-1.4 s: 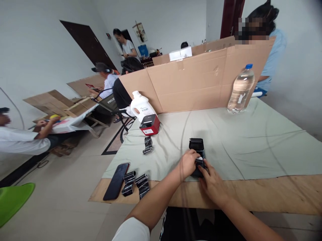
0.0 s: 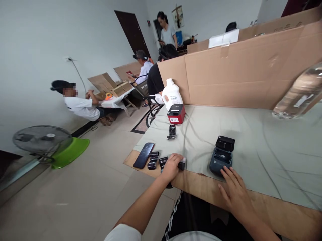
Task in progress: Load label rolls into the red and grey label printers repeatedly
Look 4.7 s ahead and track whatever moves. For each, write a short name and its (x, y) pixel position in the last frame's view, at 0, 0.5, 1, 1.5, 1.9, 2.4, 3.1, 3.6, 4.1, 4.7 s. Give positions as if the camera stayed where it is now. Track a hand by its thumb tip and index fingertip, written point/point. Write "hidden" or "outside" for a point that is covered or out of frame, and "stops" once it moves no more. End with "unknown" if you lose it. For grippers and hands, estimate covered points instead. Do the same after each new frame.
grey label printer: (221, 158) (221, 158) (221, 158) (221, 158) (221, 158) (222, 159) (221, 163) (218, 162) (228, 152) (286, 129)
black label roll: (153, 159) (155, 158) (214, 169) (225, 160) (224, 163) (223, 164) hidden hidden hidden hidden
left hand: (177, 167)/(185, 158) (154, 157)/(160, 151) (215, 171)/(218, 162) (224, 159)/(228, 156) (223, 156)/(225, 158) (225, 158)/(215, 134) (212, 153)/(221, 153) (207, 150)/(216, 150) unknown
right hand: (220, 184)/(221, 169) (225, 188)/(224, 175) (224, 183)/(225, 170) (229, 177)/(226, 169) (228, 177)/(225, 170) (226, 177)/(224, 167) (219, 172)/(225, 156) (215, 171)/(222, 156) (229, 161)/(232, 145) (277, 135)/(294, 126)

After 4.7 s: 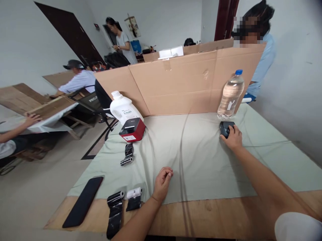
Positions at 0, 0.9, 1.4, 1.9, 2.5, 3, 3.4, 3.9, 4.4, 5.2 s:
red label printer: (132, 130) (132, 130) (132, 130) (136, 130) (147, 131) (177, 172) (178, 181) (177, 181) (177, 181) (180, 182)
left hand: (170, 172)/(172, 176) (172, 174)/(174, 177) (172, 172)/(174, 171) (138, 129)/(124, 126) (150, 130)/(142, 128) (193, 187)/(181, 175) (163, 185)/(165, 175) (165, 186)/(168, 160) (165, 187)/(162, 159) (182, 177)/(183, 165)
right hand: (222, 135)/(230, 126) (231, 178)/(237, 168) (232, 179)/(237, 168) (232, 181)/(237, 169) (232, 180)/(236, 169) (233, 180)/(237, 170) (228, 179)/(229, 170) (181, 182)/(193, 161) (182, 186)/(196, 165) (197, 184)/(195, 176)

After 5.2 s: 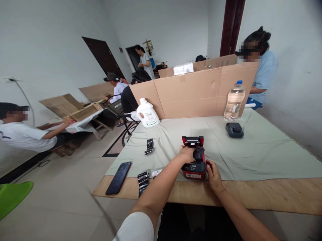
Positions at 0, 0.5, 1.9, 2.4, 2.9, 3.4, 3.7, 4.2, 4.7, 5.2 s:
red label printer: (194, 163) (195, 164) (194, 163) (194, 164) (194, 163) (194, 163) (194, 164) (194, 162) (193, 161) (192, 157)
black label roll with curled tail: (149, 147) (149, 147) (155, 143) (186, 151) (196, 155) (196, 155) (196, 155) (194, 164) (194, 163) hidden
white label roll with long dark tail: (198, 155) (195, 154) (138, 161) stops
left hand: (195, 161)/(196, 153) (193, 159)/(195, 152) (158, 146)/(153, 145) (182, 164)/(192, 159) (187, 159)/(196, 162) (190, 160)/(196, 161) (189, 160)/(196, 159) (192, 170)/(199, 164) (194, 176)/(198, 166) (195, 174)/(195, 163)
right hand: (208, 165)/(206, 161) (208, 165)/(206, 161) (207, 165)/(205, 162) (207, 166)/(205, 162) (207, 165)/(205, 162) (207, 165)/(205, 162) (207, 165)/(205, 162) (206, 165)/(204, 163) (205, 140)/(205, 135) (197, 163)/(194, 160)

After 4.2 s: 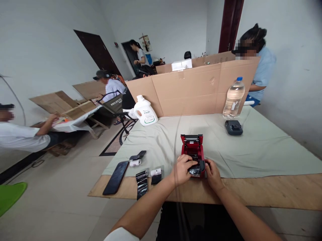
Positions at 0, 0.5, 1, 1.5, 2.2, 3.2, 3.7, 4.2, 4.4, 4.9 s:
red label printer: (194, 161) (193, 159) (192, 156) (193, 157) (193, 159) (156, 127) (151, 129) stops
left hand: (191, 168)/(198, 162) (193, 174)/(197, 165) (194, 172)/(194, 162) (195, 173)/(188, 155) (181, 161)/(183, 155) (150, 125)/(152, 125) (143, 127)/(144, 126) (187, 147)/(189, 149) stops
right hand: (206, 163)/(203, 161) (204, 138)/(204, 132) (197, 161)/(194, 158) (195, 167)/(195, 157) (200, 171)/(206, 152) (194, 168)/(195, 155) (194, 167)/(192, 157) (197, 172)/(194, 166) (217, 138)/(219, 132) (225, 132)/(231, 126)

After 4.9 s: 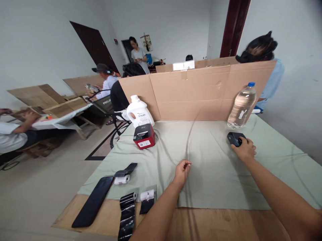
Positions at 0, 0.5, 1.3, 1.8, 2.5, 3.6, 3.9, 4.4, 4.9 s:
grey label printer: (235, 139) (189, 164) (195, 168) (197, 168) (201, 177) (198, 180) stops
black label roll: hidden hidden hidden hidden (201, 175) (198, 171) (194, 173) (114, 200) (114, 204)
left hand: (190, 164)/(191, 165) (187, 164)/(187, 157) (187, 163)/(189, 154) (189, 163)/(190, 156) (192, 166)/(195, 162) (197, 169)/(198, 170) (188, 168)/(188, 168) (106, 209)/(116, 202) (146, 200)/(154, 188)
right hand: (232, 144)/(239, 138) (189, 181)/(192, 167) (199, 165)/(201, 155) (199, 168)/(201, 155) (207, 159)/(208, 167) (203, 161)/(203, 166) stops

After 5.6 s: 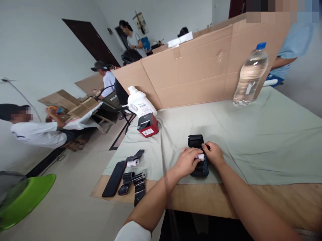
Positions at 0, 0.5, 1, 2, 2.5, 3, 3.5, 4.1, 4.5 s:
grey label printer: (199, 161) (199, 161) (199, 161) (199, 160) (198, 160) (199, 162) (198, 164) (196, 158) (239, 118)
left hand: (198, 160)/(204, 154) (198, 156)/(202, 151) (200, 157)/(204, 152) (195, 160)/(199, 154) (197, 169)/(201, 168) (193, 165)/(195, 157) (190, 165)/(194, 156) (175, 156)/(181, 154) (186, 158)/(188, 158)
right hand: (203, 144)/(204, 148) (203, 144)/(204, 148) (203, 144)/(204, 148) (203, 144)/(204, 148) (208, 142)/(202, 138) (198, 152)/(197, 146) (198, 153)/(194, 146) (189, 171)/(190, 151) (232, 125)/(239, 113)

